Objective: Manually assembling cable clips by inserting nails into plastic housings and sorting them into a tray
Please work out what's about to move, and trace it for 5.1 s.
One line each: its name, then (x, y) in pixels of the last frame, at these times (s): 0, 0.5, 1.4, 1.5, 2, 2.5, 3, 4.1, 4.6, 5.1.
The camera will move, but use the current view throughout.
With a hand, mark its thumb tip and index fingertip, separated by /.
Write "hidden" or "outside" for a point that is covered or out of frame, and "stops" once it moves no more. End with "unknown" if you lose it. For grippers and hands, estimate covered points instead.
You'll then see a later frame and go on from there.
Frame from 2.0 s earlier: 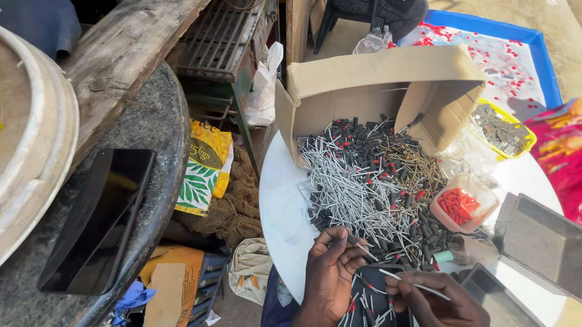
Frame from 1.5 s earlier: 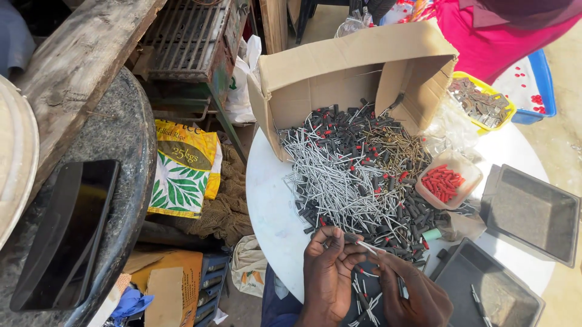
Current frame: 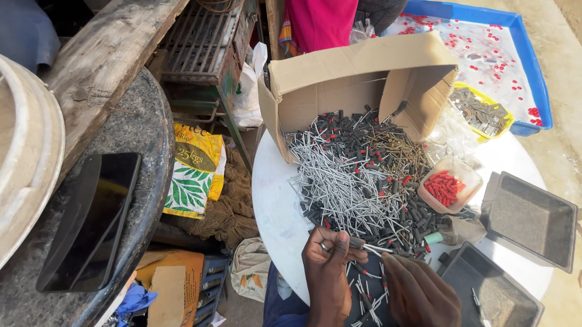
silver nail: (376, 253) (367, 251) (362, 248) (361, 249) (369, 251) (367, 254) (359, 259) hidden hidden hidden
left hand: (344, 231)/(344, 241) (344, 229)/(349, 234) (342, 229)/(351, 235) (342, 230)/(350, 236) (343, 230)/(351, 234) (343, 233)/(350, 237) (340, 238)/(347, 242) (347, 265)/(336, 263) (331, 259)/(320, 259) (333, 241)/(319, 255)
right hand: (392, 269)/(382, 259) (395, 273)/(379, 251) (392, 272)/(371, 247) (391, 274)/(368, 249) (392, 269)/(377, 241) (378, 264)/(358, 249) (370, 278)/(354, 250) (433, 261)/(408, 249) (411, 260)/(387, 264) (373, 258)/(372, 245)

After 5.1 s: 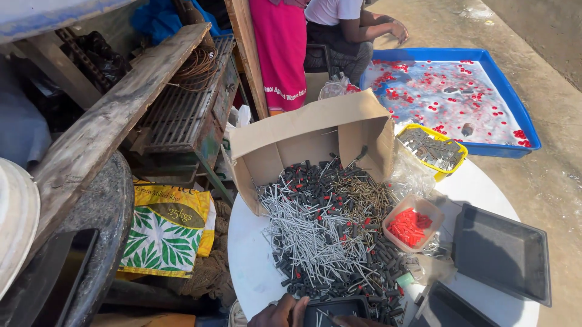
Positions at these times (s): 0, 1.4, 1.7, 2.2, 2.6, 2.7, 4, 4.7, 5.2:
red-tipped black clip housing: hidden hidden hidden hidden hidden hidden (329, 274) (308, 302) (320, 307)
silver nail: hidden hidden hidden hidden (335, 215) (359, 217) (373, 274) (328, 303) (342, 313)
left hand: (307, 297)/(293, 314) (275, 289)/(275, 294) (278, 284)/(279, 288) (286, 283)/(285, 290) (288, 283)/(287, 288) (288, 282)/(288, 287) (329, 276)/(340, 267) (301, 297)/(317, 295) (314, 300)/(325, 300)
right hand: (345, 313)/(345, 298) (324, 232)/(326, 230) (330, 232)/(331, 226) (328, 221)/(323, 217) (340, 215)/(335, 224) (361, 221)/(358, 224) (385, 280)/(373, 276) (348, 318)/(340, 309) (341, 323)/(338, 311)

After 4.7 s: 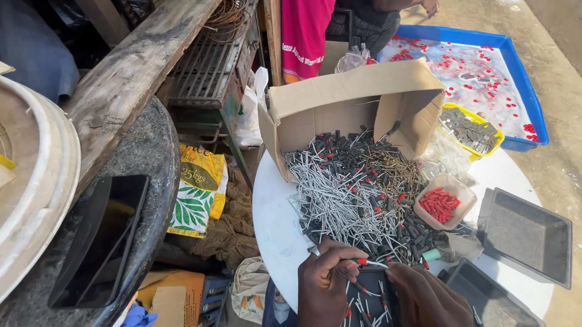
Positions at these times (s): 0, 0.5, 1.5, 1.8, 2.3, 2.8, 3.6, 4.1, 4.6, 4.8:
red-tipped black clip housing: (356, 262) (364, 268) (329, 276) (324, 275) (322, 272) (325, 271) (338, 279) (341, 282) (338, 281) (341, 290)
silver nail: (378, 264) (387, 275) (347, 279) (344, 280) (342, 275) (345, 277) (359, 290) (360, 294) (355, 287) (360, 302)
silver nail: hidden hidden hidden hidden hidden hidden (362, 281) (363, 288) (359, 290) (363, 298)
left hand: (349, 257)/(366, 256) (358, 262)/(368, 262) (327, 272)/(330, 268) (320, 274)/(325, 266) (318, 268)/(323, 263) (321, 267)/(326, 264) (337, 275)/(340, 272) (325, 280)/(342, 277) (321, 283)/(339, 275) (331, 284)/(342, 283)
right hand: (399, 279)/(391, 271) (387, 284)/(381, 274) (349, 285)/(347, 260) (369, 206)/(368, 208) (366, 208)/(370, 204) (378, 201)/(378, 204) (378, 288)/(376, 285) (379, 293)/(374, 293) (370, 296)/(367, 296) (371, 302)/(372, 311)

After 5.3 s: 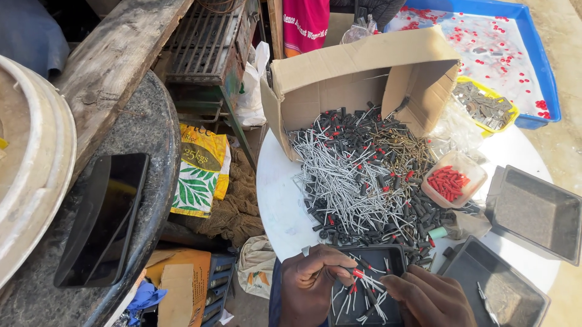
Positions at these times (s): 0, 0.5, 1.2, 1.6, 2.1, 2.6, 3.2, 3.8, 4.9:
red-tipped black clip housing: (353, 271) (363, 283) (364, 290) (364, 289) (365, 295) (364, 277) (354, 284) (352, 284) hidden
silver nail: (373, 284) (384, 293) (388, 298) (384, 297) hidden hidden (365, 294) hidden hidden
silver nail: (375, 282) (386, 292) (396, 300) (388, 297) hidden hidden (358, 297) hidden hidden
left hand: (337, 262)/(353, 264) (347, 318)/(362, 273) (353, 326)/(361, 279) (353, 288)/(365, 283) (344, 298)/(362, 274) (346, 277)/(365, 271) (337, 283)/(349, 286) (328, 230)/(327, 228) (358, 216)/(357, 211)
right hand: (391, 293)/(387, 281) (406, 301)/(402, 288) (413, 304)/(408, 291) (412, 309)/(404, 293) (378, 273)/(377, 267) (401, 296)/(375, 289) (385, 284)/(388, 269) (373, 219)/(380, 202) (404, 200)/(400, 195)

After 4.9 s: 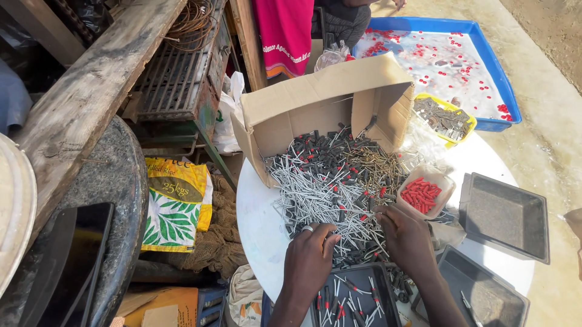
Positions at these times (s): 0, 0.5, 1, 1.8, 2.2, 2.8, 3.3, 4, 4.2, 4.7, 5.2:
red-tipped black clip housing: hidden hidden (365, 216) (361, 270) (357, 272) (335, 282) (315, 292) (302, 288) (303, 286) (319, 279) (334, 281)
silver nail: hidden (401, 231) (403, 236) (388, 275) (382, 280) (354, 296) (329, 303) (314, 295) (316, 293) (332, 289) (349, 293)
silver nail: hidden hidden hidden hidden hidden hidden hidden hidden hidden (383, 240) (359, 295)
left hand: (336, 236)/(335, 231) (367, 203)/(360, 194) (357, 202)/(354, 197) (357, 267)/(363, 265) (356, 269)/(359, 267) (325, 271)/(329, 269) (305, 282)/(304, 280) (290, 277)/(292, 280) (292, 277)/(293, 281) (308, 268)/(313, 270) (322, 268)/(325, 270)
right hand: (379, 216)/(375, 211) (417, 236)/(409, 239) (429, 249)/(419, 240) (423, 294)/(405, 282) (418, 295)/(402, 284) (349, 311)/(353, 289) (358, 281)/(353, 280) (369, 230)/(371, 227) (371, 231)/(370, 217) (393, 249)/(391, 245) (378, 304)/(366, 300)

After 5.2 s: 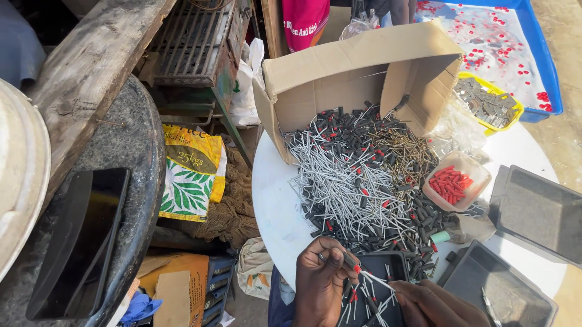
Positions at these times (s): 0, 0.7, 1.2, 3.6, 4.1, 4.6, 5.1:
red-tipped black clip housing: (351, 263) (361, 263) (330, 247) (316, 254) (318, 252) (321, 250) (354, 262)
silver nail: (366, 277) (379, 275) (343, 256) (331, 257) (334, 255) (336, 253) (368, 271)
silver nail: (379, 281) (383, 288) (414, 247) hidden hidden hidden hidden
silver nail: hidden hidden hidden hidden hidden (329, 121) (389, 268)
left hand: (340, 249)/(342, 252) (348, 249)/(344, 254) (317, 234)/(323, 244) (305, 250)/(311, 248) unknown
right hand: (399, 292)/(386, 286) (403, 298)/(391, 302) (422, 262)/(419, 258) (319, 123)/(320, 117) (327, 123)/(320, 122) (340, 126)/(340, 118) (412, 268)/(410, 268)

